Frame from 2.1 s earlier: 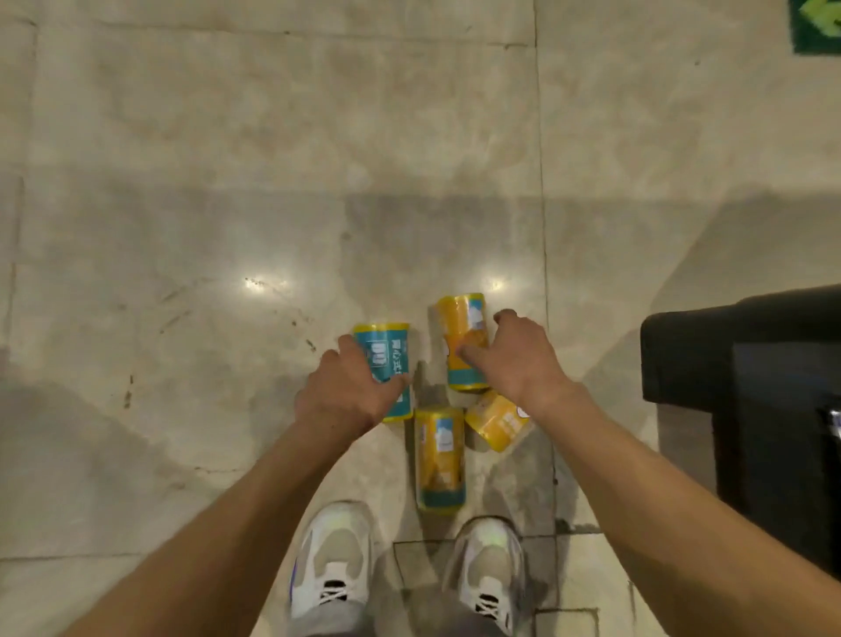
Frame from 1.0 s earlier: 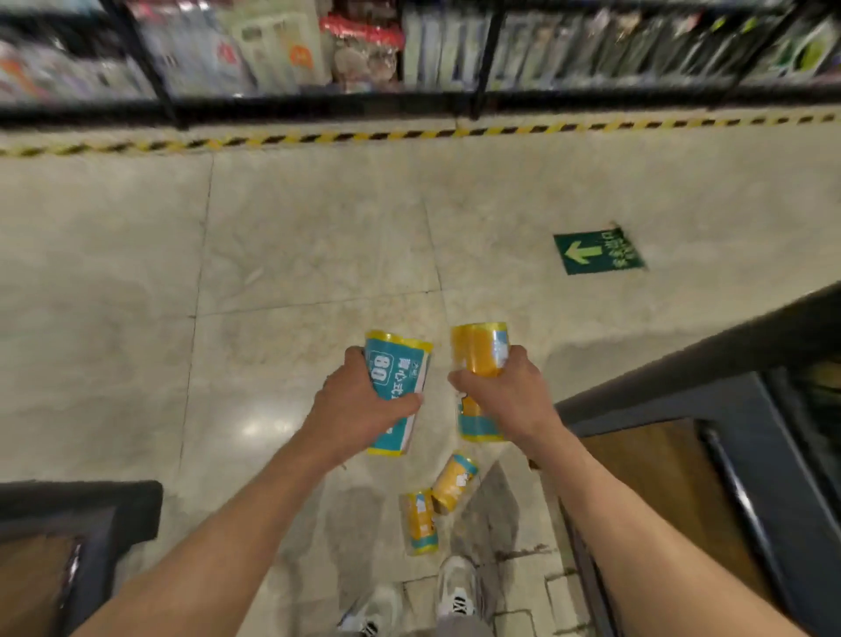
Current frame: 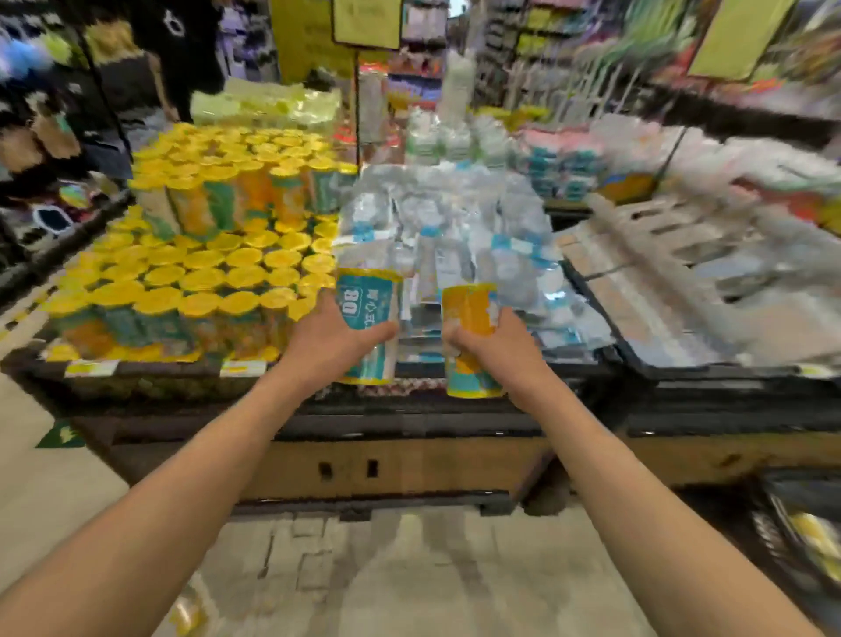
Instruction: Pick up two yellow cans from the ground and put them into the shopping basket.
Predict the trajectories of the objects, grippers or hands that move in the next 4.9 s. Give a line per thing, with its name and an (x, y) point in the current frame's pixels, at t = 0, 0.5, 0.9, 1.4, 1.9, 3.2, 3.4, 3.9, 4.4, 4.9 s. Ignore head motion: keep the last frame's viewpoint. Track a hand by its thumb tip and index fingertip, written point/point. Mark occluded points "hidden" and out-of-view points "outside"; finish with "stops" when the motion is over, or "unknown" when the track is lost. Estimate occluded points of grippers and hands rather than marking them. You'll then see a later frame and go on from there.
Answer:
teal can-shaped roll with yellow ends: (367, 326) (795, 399) outside outside outside outside outside outside outside outside
yellow can-shaped roll with teal band: (472, 340) outside outside outside outside outside outside outside outside outside
left hand: (403, 322)/(351, 304) (840, 409)/(776, 366) outside outside outside outside outside outside outside/(836, 529) outside/(837, 527)
right hand: (440, 329)/(470, 322) outside outside outside outside outside outside outside outside outside

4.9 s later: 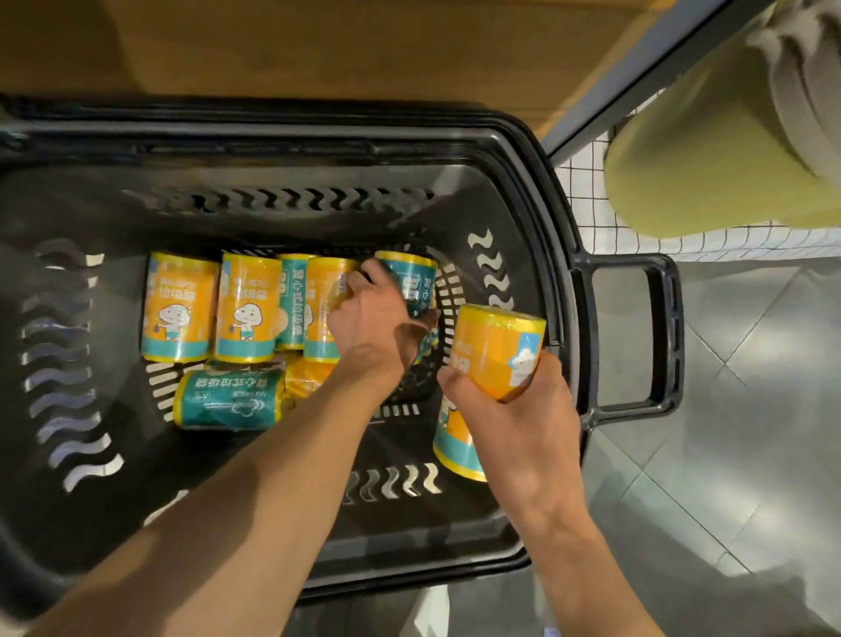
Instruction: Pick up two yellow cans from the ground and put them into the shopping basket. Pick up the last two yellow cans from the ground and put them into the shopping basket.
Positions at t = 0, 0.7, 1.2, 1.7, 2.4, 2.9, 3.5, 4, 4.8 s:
teal can-shaped roll with yellow ends: (406, 299) (394, 308) (387, 307) (387, 307) (387, 307) (387, 307) hidden hidden hidden
yellow can-shaped roll with teal band: (488, 390) (501, 399) (460, 405) (229, 394) (181, 439) (10, 557) hidden hidden hidden
left hand: (432, 308)/(373, 271) (415, 311)/(361, 278) (374, 304)/(313, 274) (86, 347)/(78, 299) outside/(33, 331) outside unknown
right hand: (439, 369)/(489, 356) (458, 372)/(508, 359) (413, 379)/(467, 367) (218, 447)/(262, 366) (212, 466)/(204, 392) (38, 439)/(61, 358) unknown

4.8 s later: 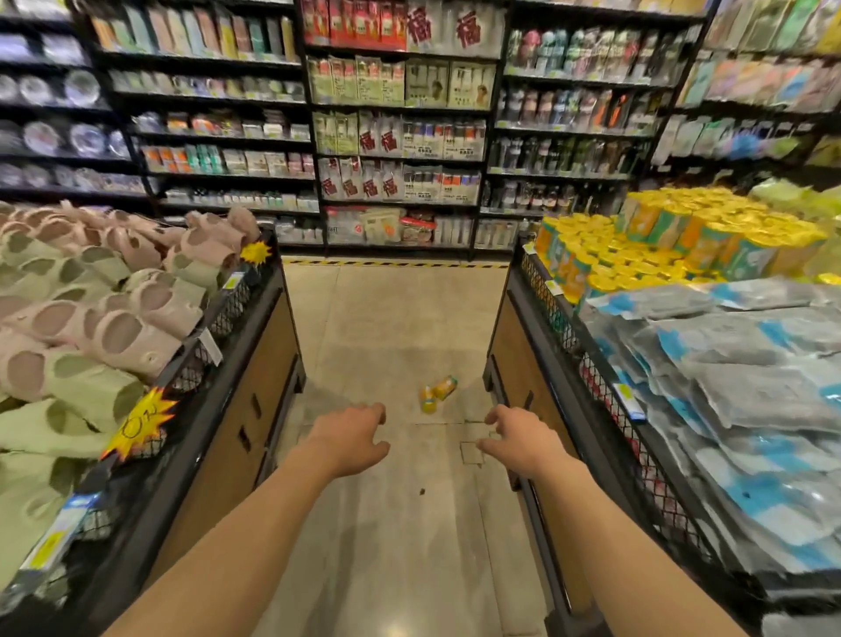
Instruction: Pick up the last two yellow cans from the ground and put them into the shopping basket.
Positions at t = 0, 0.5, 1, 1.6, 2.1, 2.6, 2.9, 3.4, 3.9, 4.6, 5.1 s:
yellow can-shaped roll with teal band: (427, 399) (427, 399) (427, 399) (427, 399) (427, 399) (427, 399) (427, 401) (421, 386) (432, 298) (485, 168) (577, 207)
yellow can-shaped roll with teal band: (444, 387) (444, 387) (444, 387) (444, 387) (444, 387) (444, 387) (445, 388) (447, 383) (463, 304) (523, 194) (596, 262)
left hand: (391, 440)/(381, 416) (420, 330)/(414, 326) (430, 269)/(424, 266) (440, 248)/(433, 246) (436, 285)/(429, 287) (429, 377)/(418, 380) (435, 393)/(418, 398) (429, 381)/(420, 386) (441, 295)/(436, 295) (488, 162)/(493, 165) (568, 190)/(589, 204)
right hand: (475, 441)/(486, 419) (474, 333)/(483, 328) (469, 275)/(477, 276) (472, 253)/(477, 256) (462, 288)/(471, 294) (443, 366)/(451, 374) (440, 375)/(448, 386) (440, 370)/(450, 380) (454, 295)/(462, 299) (510, 177)/(524, 183) (582, 224)/(614, 247)

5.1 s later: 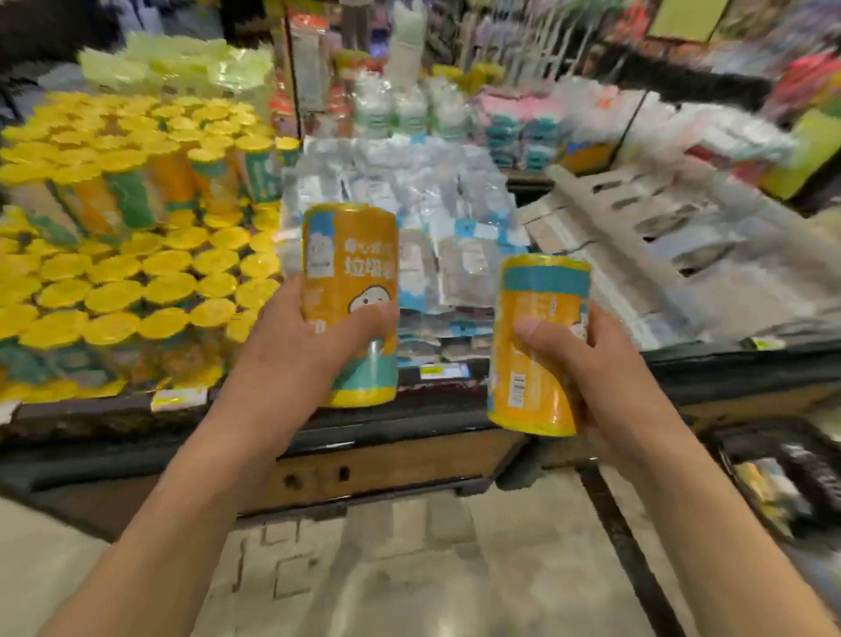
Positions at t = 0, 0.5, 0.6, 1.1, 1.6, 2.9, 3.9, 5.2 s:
yellow can-shaped roll with teal band: (351, 305) outside outside outside outside outside outside (819, 468)
yellow can-shaped roll with teal band: (539, 344) outside outside outside outside outside outside (794, 528)
left hand: (389, 305)/(368, 282) outside outside outside outside outside outside (834, 485)/(796, 464)
right hand: (507, 330)/(518, 303) outside outside outside outside outside outside (801, 531)/(778, 515)

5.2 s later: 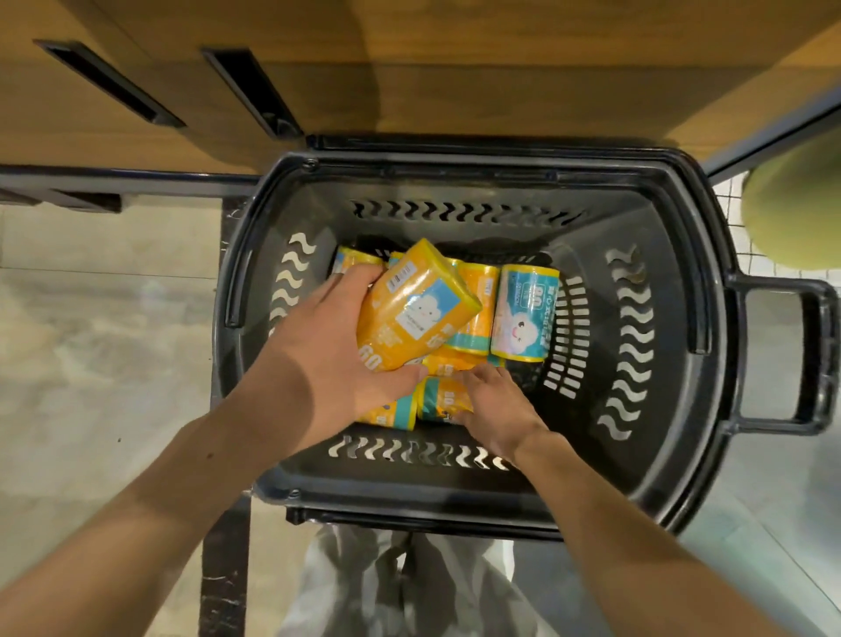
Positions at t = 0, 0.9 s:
yellow can-shaped roll with teal band: (410, 310) (478, 381)
yellow can-shaped roll with teal band: (447, 398) (474, 415)
left hand: (431, 373)/(397, 275) (456, 402)/(486, 344)
right hand: (455, 408)/(454, 365) (557, 388)/(548, 368)

